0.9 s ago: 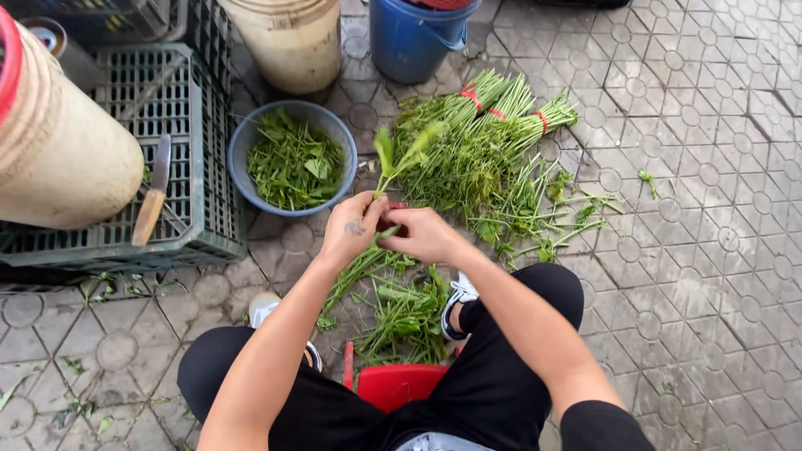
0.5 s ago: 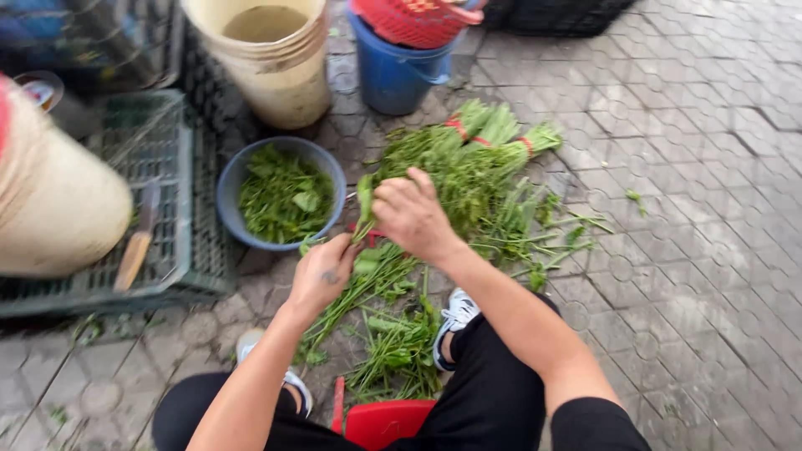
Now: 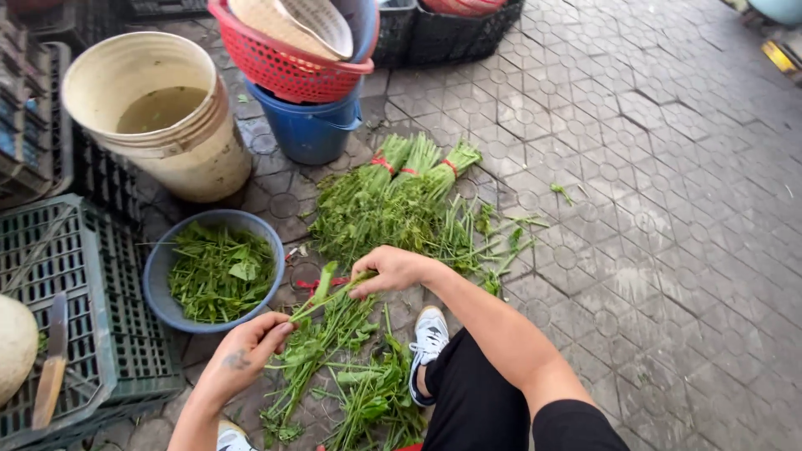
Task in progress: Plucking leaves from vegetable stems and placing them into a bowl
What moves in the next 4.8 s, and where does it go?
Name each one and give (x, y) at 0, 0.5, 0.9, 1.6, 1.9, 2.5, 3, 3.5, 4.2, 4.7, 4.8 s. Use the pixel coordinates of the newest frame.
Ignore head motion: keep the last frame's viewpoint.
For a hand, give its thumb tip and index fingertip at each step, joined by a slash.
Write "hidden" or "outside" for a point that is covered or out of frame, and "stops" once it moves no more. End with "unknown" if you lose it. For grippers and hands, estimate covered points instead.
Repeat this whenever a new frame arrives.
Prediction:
leafy green vegetable stem: (318, 301) (278, 315) (230, 322) (272, 312) (270, 322) (275, 326) (277, 330) (267, 330) (254, 340) (253, 362) (253, 362)
left hand: (289, 328)/(294, 334) (245, 346)/(253, 346) (213, 348)/(227, 347) (249, 339)/(249, 332) (248, 338)/(250, 337) (262, 345)/(260, 343) (263, 347)/(262, 343) (253, 346)/(259, 343) (248, 359)/(250, 358) (252, 368)/(250, 369) (251, 366)/(250, 367)
right hand: (351, 297)/(358, 294) (351, 272)/(374, 284) (445, 169)/(444, 202) (321, 272)/(315, 264) (308, 296)/(302, 294) (308, 319)/(299, 306) (306, 311)/(303, 308) (294, 313)/(292, 313) (284, 264)/(284, 271) (303, 212)/(301, 191) (280, 243)/(278, 234)

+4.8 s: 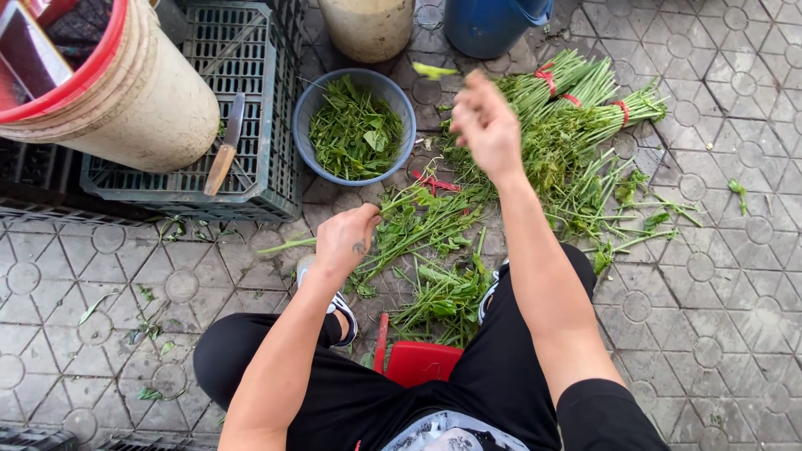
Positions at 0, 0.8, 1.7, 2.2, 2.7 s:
leafy green vegetable stem: (378, 215) (417, 211) (415, 195) (418, 193) (410, 186)
left hand: (377, 218)/(373, 219) (424, 229)/(427, 231) (385, 196)/(380, 189) (409, 189)/(413, 185) (396, 177)/(398, 172)
right hand: (460, 109)/(462, 99) (419, 198)/(421, 201) (419, 184)/(419, 184) (415, 185)/(417, 183) (445, 177)/(449, 177)

